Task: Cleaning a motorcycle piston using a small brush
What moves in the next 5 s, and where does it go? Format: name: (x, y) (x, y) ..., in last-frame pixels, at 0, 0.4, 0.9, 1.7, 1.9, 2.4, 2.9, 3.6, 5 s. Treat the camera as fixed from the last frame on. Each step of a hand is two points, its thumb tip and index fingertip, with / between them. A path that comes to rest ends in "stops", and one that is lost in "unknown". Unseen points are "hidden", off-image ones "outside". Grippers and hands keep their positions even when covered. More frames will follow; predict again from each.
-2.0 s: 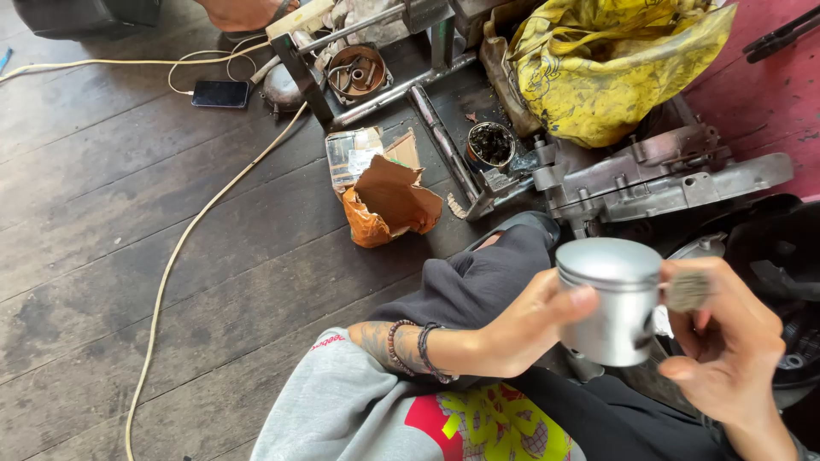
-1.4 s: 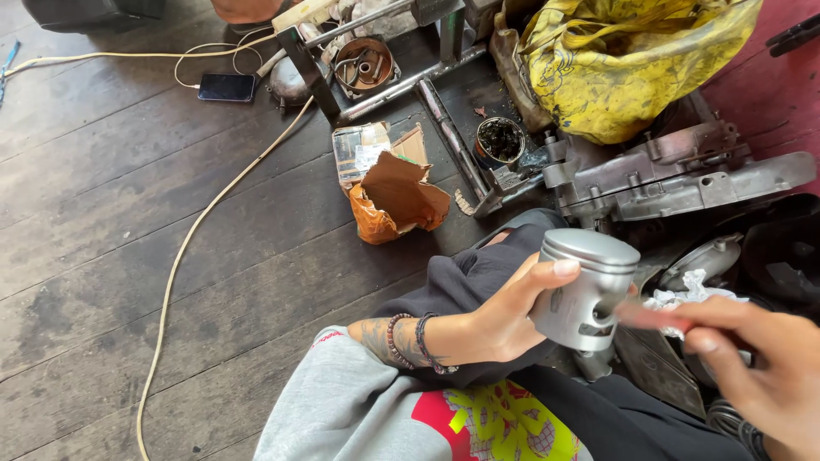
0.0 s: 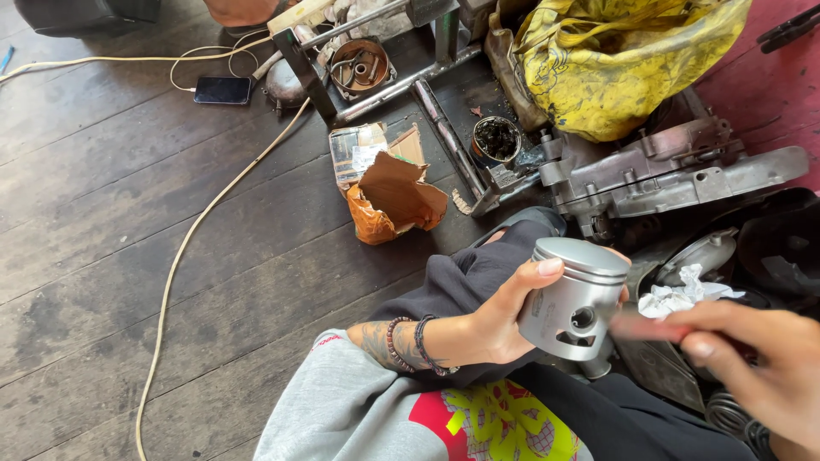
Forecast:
silver motorcycle piston: (573, 298) (575, 303) (567, 309) (567, 290) (569, 292) (574, 295) (574, 302) (581, 303) (599, 340)
small pink-handled brush: (682, 333) (690, 327) (638, 382) (668, 339) (687, 305) (697, 300) (694, 298) (698, 269) (719, 336)
left hand: (555, 266)/(616, 265) (557, 271)/(617, 268) (549, 279)/(615, 276) (550, 276)/(597, 243) (549, 273)/(600, 251) (559, 276)/(611, 254) (556, 284)/(618, 261) (568, 284)/(610, 255) (620, 393)/(646, 295)
right hand: (690, 344)/(670, 327) (689, 342)/(677, 324) (644, 393)/(638, 381) (680, 351)/(678, 325) (704, 314)/(696, 303) (706, 307)/(717, 271) (670, 312)/(673, 279) (695, 281)/(692, 243) (715, 333)/(699, 286)

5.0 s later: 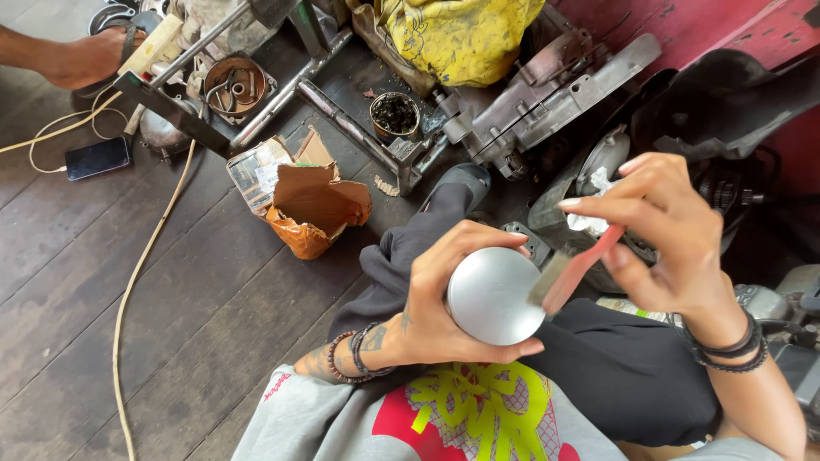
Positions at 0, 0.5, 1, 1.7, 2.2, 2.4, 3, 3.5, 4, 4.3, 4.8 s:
silver motorcycle piston: (496, 296) (517, 308) (502, 296) (507, 296) (505, 279) (504, 281) (510, 281) (509, 287) (505, 289) (506, 288) (509, 295)
small pink-handled brush: (600, 248) (677, 192) (568, 247) (573, 234) (580, 239) (586, 201) (574, 254) (589, 200) (576, 187) (576, 185) (570, 215)
left hand: (531, 336)/(518, 239) (534, 352)/(548, 266) (529, 351)/(532, 263) (534, 338)/(524, 250) (527, 326)/(500, 232) (532, 323)/(501, 235) (531, 324)/(505, 231) (535, 328)/(506, 239) (534, 326)/(504, 239) (536, 328)/(507, 238) (537, 330)/(511, 245)
right hand: (596, 247)/(571, 208) (631, 124)/(619, 101) (533, 199)/(519, 193) (532, 204)/(546, 197) (542, 199)/(549, 194) (558, 166)/(558, 176) (537, 213)/(538, 207) (569, 154)/(565, 152) (564, 150)/(559, 145) (562, 153)/(558, 142) (546, 173)/(549, 163)

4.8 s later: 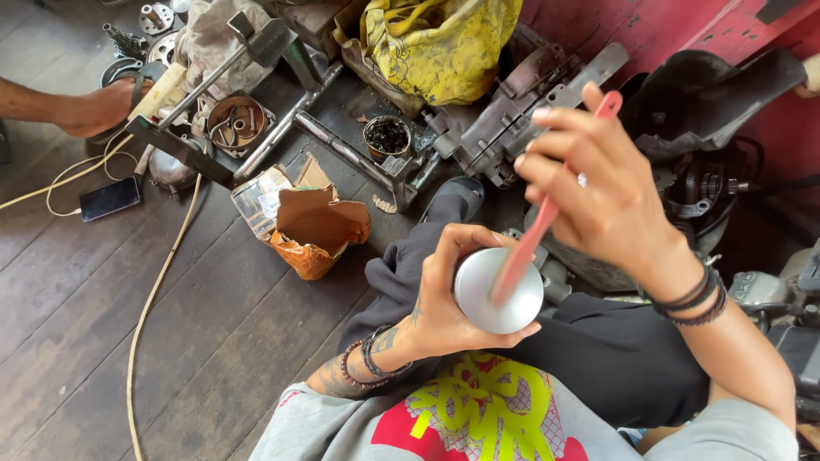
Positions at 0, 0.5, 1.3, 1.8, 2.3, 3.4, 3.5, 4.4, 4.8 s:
small pink-handled brush: (548, 210) (536, 248) (543, 241) (563, 196) (573, 208) (599, 207) (570, 260) (558, 241) (558, 220)
left hand: (528, 324)/(495, 243) (533, 322)/(499, 245) (533, 326)/(507, 245) (532, 323)/(493, 233) (525, 323)/(480, 229) (532, 322)/(492, 237) stops
right hand: (522, 173)/(524, 163) (505, 212)/(508, 197) (511, 203)/(519, 195) (548, 159)/(551, 161) (545, 172)/(561, 178) (578, 165)/(589, 175) (540, 218)/(551, 221) (526, 194)/(534, 193) (528, 173)/(522, 161)

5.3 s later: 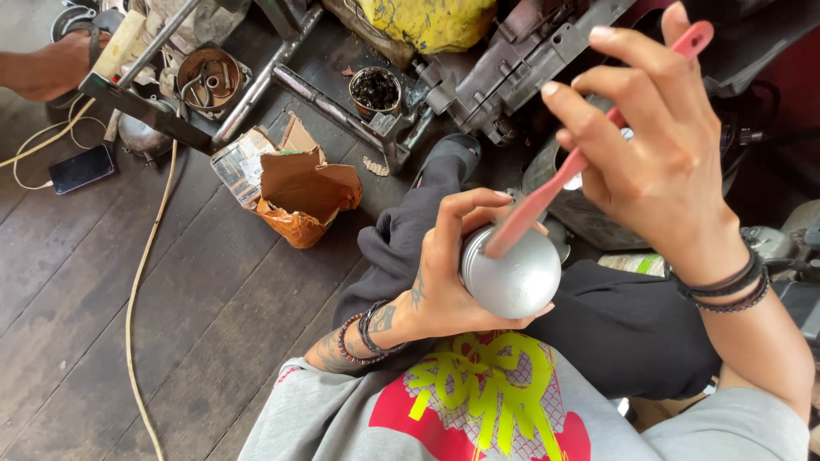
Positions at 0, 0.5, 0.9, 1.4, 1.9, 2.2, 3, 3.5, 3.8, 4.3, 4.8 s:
silver motorcycle piston: (510, 270) (509, 269) (482, 251) (500, 262) (502, 263) (493, 259) (503, 265) (496, 262) (497, 264) (494, 264) (501, 268)
small pink-handled brush: (579, 158) (584, 182) (609, 199) (573, 179) (596, 183) (597, 260) (588, 313) (611, 261) (599, 290) (620, 237) (607, 267)
left hand: (543, 300)/(498, 199) (543, 299)/(500, 195) (520, 296)/(470, 180) (540, 288)/(491, 199) (539, 288)/(487, 197) (544, 277)/(478, 200) (539, 286)/(499, 204) (535, 290)/(493, 202) (545, 284)/(495, 209) (537, 290)/(488, 201) (539, 294)/(493, 214)
right hand: (566, 111)/(550, 91) (553, 131)/(543, 106) (556, 156)/(554, 128) (571, 135)/(548, 106) (595, 127)/(577, 110) (609, 255)/(569, 196) (615, 330)/(575, 309) (626, 269)/(598, 241) (607, 293)/(581, 274) (636, 250)/(609, 215) (628, 281)/(597, 246)

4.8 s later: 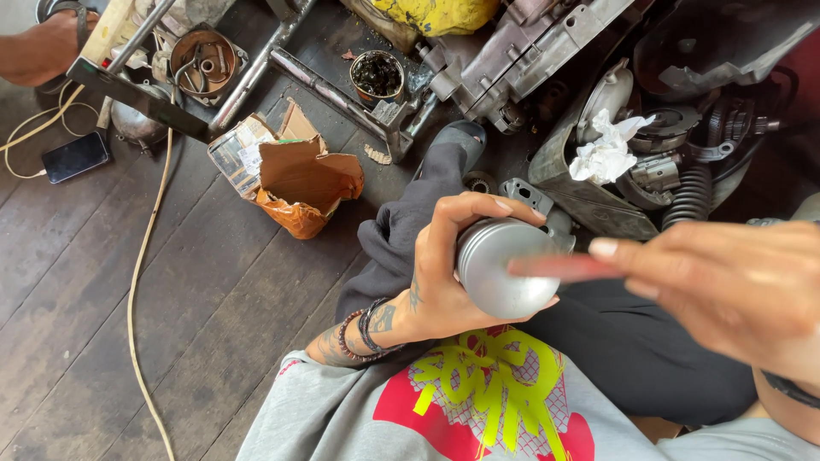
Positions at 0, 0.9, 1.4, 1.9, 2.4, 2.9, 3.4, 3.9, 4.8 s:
silver motorcycle piston: (507, 268) (527, 271) (527, 273) (527, 272) (530, 272) (531, 274) (530, 268) (528, 271) (518, 271)
small pink-handled brush: (618, 266) (604, 320) (614, 286) (631, 264) (609, 310) (610, 291) (626, 260) (618, 285) (604, 310)
left hand: (546, 294)/(499, 211) (556, 289)/(525, 226) (568, 276)/(529, 223) (553, 284)/(531, 225) (568, 303)/(535, 229) (567, 282)/(539, 224) (557, 275)/(533, 219) (572, 278)/(530, 224) (569, 307)/(515, 221)
right hand: (638, 280)/(607, 245) (619, 326)/(593, 308) (643, 298)/(605, 268) (664, 282)/(619, 242) (629, 322)/(597, 299) (646, 308)/(598, 277) (648, 269)/(623, 239) (657, 315)/(606, 268) (627, 317)/(589, 294)

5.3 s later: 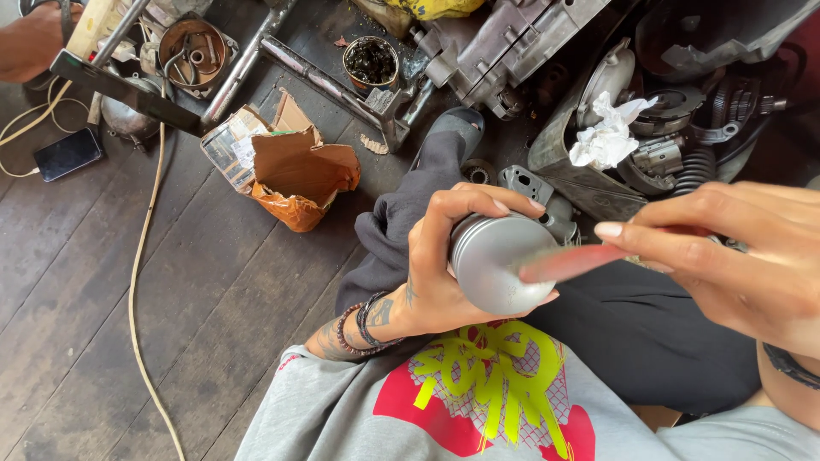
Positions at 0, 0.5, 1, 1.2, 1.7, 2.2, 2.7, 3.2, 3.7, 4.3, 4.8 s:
silver motorcycle piston: (505, 264) (504, 266) (505, 265) (511, 270) (524, 275) stops
small pink-handled brush: (628, 247) (631, 266) (641, 254) (647, 238) (628, 248) (625, 223) (630, 208) (624, 230) (619, 246) (631, 227) (625, 239)
left hand: (548, 289)/(496, 213) (544, 296)/(494, 216) (553, 297)/(495, 214) (553, 292)/(506, 221) (559, 287)/(519, 227) (557, 282)/(517, 226) (555, 284)/(514, 219) (555, 288)/(522, 223) (558, 282)/(527, 224) stops
right hand: (644, 251)/(607, 234) (668, 272)/(608, 261) (645, 259)/(590, 258) (689, 240)/(625, 220) (636, 251)/(589, 238) (643, 216)/(586, 212) (648, 201)/(605, 192) (644, 218)/(592, 211) (640, 239)/(588, 228) (646, 215)/(607, 210) (641, 220)/(596, 221)

